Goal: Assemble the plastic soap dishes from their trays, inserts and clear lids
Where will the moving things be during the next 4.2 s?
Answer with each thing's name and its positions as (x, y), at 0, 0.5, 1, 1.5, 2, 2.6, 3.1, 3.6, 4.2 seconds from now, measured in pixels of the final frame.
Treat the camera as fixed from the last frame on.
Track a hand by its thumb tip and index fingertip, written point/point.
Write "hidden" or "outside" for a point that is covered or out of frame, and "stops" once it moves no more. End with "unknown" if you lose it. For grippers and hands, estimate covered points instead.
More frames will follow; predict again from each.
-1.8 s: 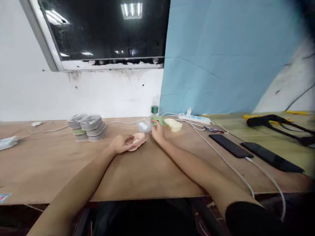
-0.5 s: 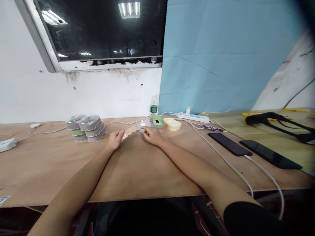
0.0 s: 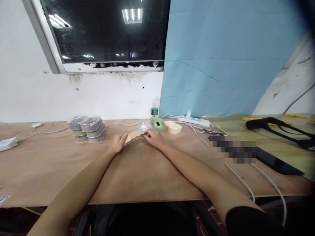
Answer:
peach soap dish tray: (133, 135) (131, 134) (130, 131) (126, 132) (126, 133) (127, 134) (129, 135) (145, 116) (158, 122)
cream soap dish base: (134, 140) (131, 139) (132, 137) (174, 113) (173, 122) stops
left hand: (127, 134)/(124, 142) (124, 130)/(126, 139) (120, 126)/(124, 132) (116, 126)/(122, 130) unknown
right hand: (143, 134)/(144, 134) (143, 135)/(144, 136) (144, 134)/(145, 136) (180, 120)/(179, 122) (184, 123)/(184, 124) (184, 123)/(184, 123) (145, 136)/(139, 133) (150, 130)/(146, 129) (158, 126)/(156, 122)

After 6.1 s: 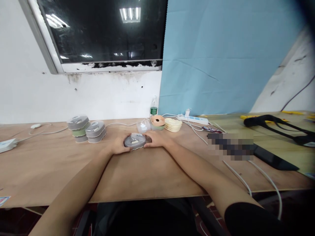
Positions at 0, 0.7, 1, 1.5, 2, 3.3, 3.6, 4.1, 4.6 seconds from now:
grey soap dish tray: (134, 142) (135, 142) (135, 141) (134, 141) (133, 138) (128, 135) (133, 127) (157, 117) (154, 118)
clear plastic lid: (135, 138) (146, 123) (143, 125) stops
left hand: (131, 148)/(133, 134) (132, 148)/(132, 136) (132, 148)/(132, 137) (133, 148)/(132, 137) (131, 144)/(129, 129) (121, 127)/(123, 129) (122, 127)/(120, 123) (136, 146)/(135, 139) (136, 150)/(135, 140)
right hand: (145, 146)/(142, 135) (154, 122)/(153, 122) (147, 129)/(148, 123) (146, 132)/(144, 125) (141, 143)/(139, 133) (141, 139)/(138, 134) (144, 136)/(143, 134) (161, 123)/(161, 119) (158, 124)/(158, 119)

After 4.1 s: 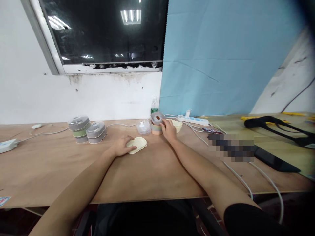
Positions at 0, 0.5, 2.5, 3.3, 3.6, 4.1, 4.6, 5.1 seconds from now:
cream soap dish base: (137, 144) (138, 144) hidden (172, 121) stops
grey soap dish tray: (96, 130) (96, 130) (98, 129) (107, 125) (137, 142) (134, 147) (134, 147) (136, 146)
clear plastic lid: (96, 127) (96, 127) (98, 126) (106, 122) (137, 139) (135, 139) (132, 134) (144, 125)
left hand: (136, 147)/(135, 140) (136, 150)/(135, 141) (103, 127)/(95, 126) (110, 129)/(101, 122) (133, 147)/(132, 134) (132, 140)/(131, 133) (123, 130)/(125, 129) (133, 143)/(133, 135)

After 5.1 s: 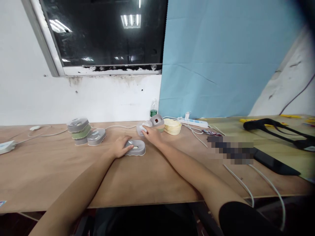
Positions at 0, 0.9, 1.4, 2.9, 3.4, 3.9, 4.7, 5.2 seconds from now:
grey soap dish tray: (135, 148) (133, 140) (127, 134) (125, 132) (127, 134) (125, 132) (151, 113) (155, 118)
cream soap dish base: hidden (139, 145) (133, 142) (174, 122) stops
left hand: (132, 145)/(132, 137) (131, 145)/(130, 135) (125, 136)/(125, 132) (121, 131)/(124, 136) (122, 132)/(125, 136) (119, 130)/(125, 132) (113, 131)/(110, 129) (111, 134)/(105, 133)
right hand: (142, 131)/(142, 127) (144, 134)/(142, 127) (146, 137)/(141, 134) (186, 121)/(187, 123) (177, 122)/(181, 121) (165, 125)/(166, 121) (156, 125)/(154, 123) (157, 123)/(156, 119)

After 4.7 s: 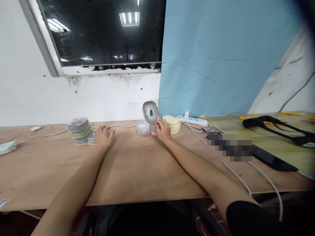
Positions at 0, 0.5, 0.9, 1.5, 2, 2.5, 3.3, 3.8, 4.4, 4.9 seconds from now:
grey soap dish tray: (151, 112) (155, 117) stops
grey soap dish tray: (94, 138) (96, 137) (96, 137) (124, 144) (131, 149) (133, 149) (132, 147) (135, 147) (136, 147) (137, 145)
clear plastic lid: (94, 133) (98, 132) (98, 132) (125, 139) (131, 144) (132, 140) (137, 129) (142, 126) stops
left hand: (114, 131)/(110, 128) (111, 134)/(106, 132) (112, 134)/(106, 134) (130, 139)/(128, 131) (133, 144)/(132, 137) (131, 145)/(130, 134) (128, 135)/(126, 126) (135, 141)/(136, 138) (137, 143)/(138, 141) (139, 154)/(138, 138)
right hand: (156, 124)/(154, 122) (158, 122)/(157, 118) (156, 124)/(156, 117) (142, 140)/(138, 135) (141, 147)/(137, 135) (142, 140)/(140, 132) (132, 145)/(132, 140) (142, 135)/(142, 134) (145, 129)/(143, 129) (145, 131)/(143, 125)

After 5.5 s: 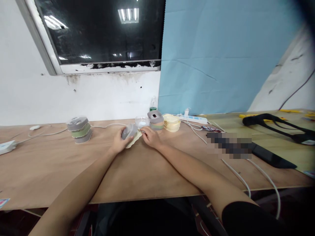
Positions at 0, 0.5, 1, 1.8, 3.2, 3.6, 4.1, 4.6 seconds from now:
grey soap dish tray: (129, 132) (125, 128) (127, 129) (154, 111) stops
cream soap dish base: (134, 139) (129, 144) (130, 147) (132, 141) (179, 102) (172, 115) stops
left hand: (132, 136)/(127, 128) (127, 131)/(123, 126) (123, 133)/(125, 125) (135, 142)/(133, 136) (126, 131)/(132, 134) (126, 131)/(132, 135) (126, 131)/(129, 133) (89, 118)/(79, 115)
right hand: (144, 133)/(139, 130) (140, 141)/(134, 137) (136, 142)/(131, 140) (159, 117)/(155, 115) (183, 109)/(186, 105) (180, 115)/(179, 113) (182, 117)/(182, 115) (181, 120)/(180, 119)

